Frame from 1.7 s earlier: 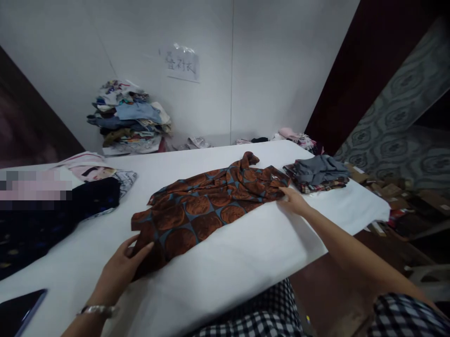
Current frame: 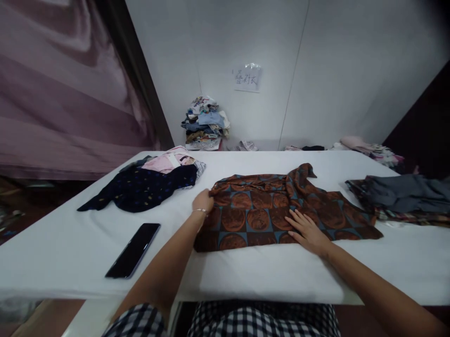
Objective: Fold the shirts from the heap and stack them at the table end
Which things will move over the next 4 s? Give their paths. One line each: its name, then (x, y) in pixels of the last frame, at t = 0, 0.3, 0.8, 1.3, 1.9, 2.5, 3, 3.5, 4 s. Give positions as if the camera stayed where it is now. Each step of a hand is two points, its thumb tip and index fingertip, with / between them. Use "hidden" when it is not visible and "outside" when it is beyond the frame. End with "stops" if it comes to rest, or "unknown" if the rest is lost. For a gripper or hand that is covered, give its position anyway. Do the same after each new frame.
brown and blue patterned shirt: (278, 212) (271, 211) (260, 208) (258, 210) (266, 210) (269, 211) (272, 211) (269, 209) (270, 208)
left hand: (211, 198)/(211, 197) (218, 198)/(216, 191) (230, 215)/(230, 203) (230, 218)/(228, 206) (225, 204)/(227, 204) (236, 225)/(232, 227) (227, 202)/(221, 203) (219, 212)/(220, 203) (241, 224)/(238, 210)
right hand: (289, 231)/(284, 217) (289, 231)/(284, 216) (313, 174)/(310, 176) unknown

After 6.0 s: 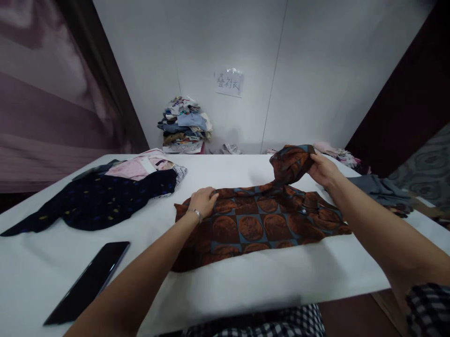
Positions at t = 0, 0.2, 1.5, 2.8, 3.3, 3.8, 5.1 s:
brown and blue patterned shirt: (260, 220) (260, 220) (249, 224) (254, 225) (258, 223) (250, 224) (266, 221)
left hand: (218, 197)/(217, 193) (216, 198)/(218, 191) (198, 216)/(205, 217) (271, 224)/(269, 218) (240, 237)/(238, 234) unknown
right hand: (307, 155)/(306, 152) (303, 149)/(302, 146) (333, 202)/(327, 198) (294, 205)/(285, 194) (309, 198)/(304, 198) (300, 196)/(300, 197) unknown

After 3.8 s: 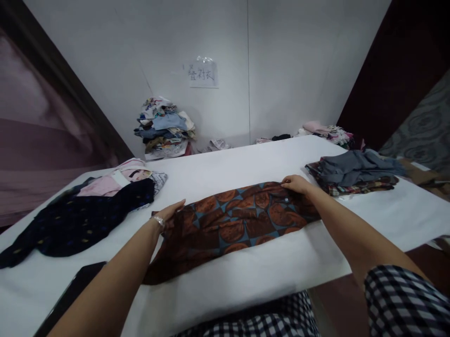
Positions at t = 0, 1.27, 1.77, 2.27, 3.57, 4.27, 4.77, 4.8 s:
brown and blue patterned shirt: (236, 221) (238, 221) (243, 226) (245, 224) (247, 221) (235, 220) (238, 220) (239, 220)

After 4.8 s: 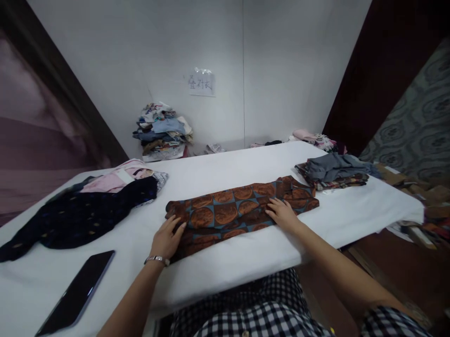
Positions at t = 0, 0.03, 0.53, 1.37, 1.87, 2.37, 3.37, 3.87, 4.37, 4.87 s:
brown and blue patterned shirt: (238, 212) (239, 211) (251, 210) (264, 204) (268, 205) (266, 205) (263, 205) (263, 207) (261, 206) (239, 213)
left hand: (184, 223)/(182, 219) (181, 222)/(178, 219) (182, 223)/(176, 224) (223, 192)/(218, 185) (219, 204)/(211, 204) (224, 209)/(217, 204) (220, 197)/(210, 198) (217, 193)/(215, 193) (220, 203)/(209, 201) (197, 212)/(190, 201)
right hand: (267, 210)/(265, 204) (265, 209)/(263, 203) (225, 219)/(225, 208) (241, 193)/(232, 190) (248, 205)/(250, 191) (220, 222)/(218, 206) (241, 205)/(246, 194) (230, 223)/(231, 208) (234, 209)/(238, 196) (222, 210)/(223, 199)

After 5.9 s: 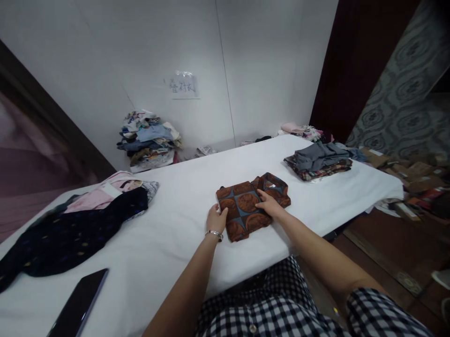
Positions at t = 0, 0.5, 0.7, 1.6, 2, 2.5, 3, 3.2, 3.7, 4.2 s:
brown and blue patterned shirt: (250, 206) (250, 203) (249, 204) (245, 215) (242, 214) (225, 171) (229, 228) stops
left hand: (226, 208)/(220, 203) (228, 205)/(217, 202) (231, 205)/(223, 199) (237, 195)/(235, 192) (238, 191)/(237, 192) (202, 188)/(203, 185) unknown
right hand: (255, 201)/(255, 187) (256, 203)/(254, 188) (266, 214)/(265, 206) (262, 217)/(262, 218) (257, 215)/(258, 213) (251, 191)/(252, 185) (260, 236)/(252, 218) (248, 217)/(247, 206) (254, 229)/(250, 215) (225, 230)/(226, 213)

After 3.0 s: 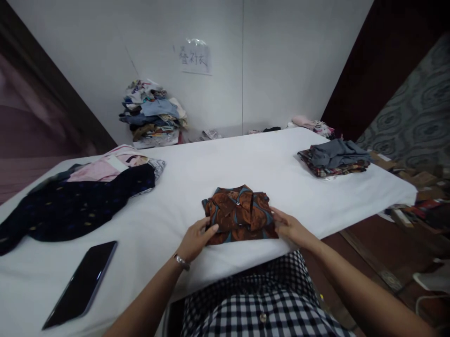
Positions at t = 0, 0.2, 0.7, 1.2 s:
right hand: (273, 225)/(265, 207) (261, 206)/(260, 195) (266, 218)/(262, 205) (236, 216)/(236, 199)

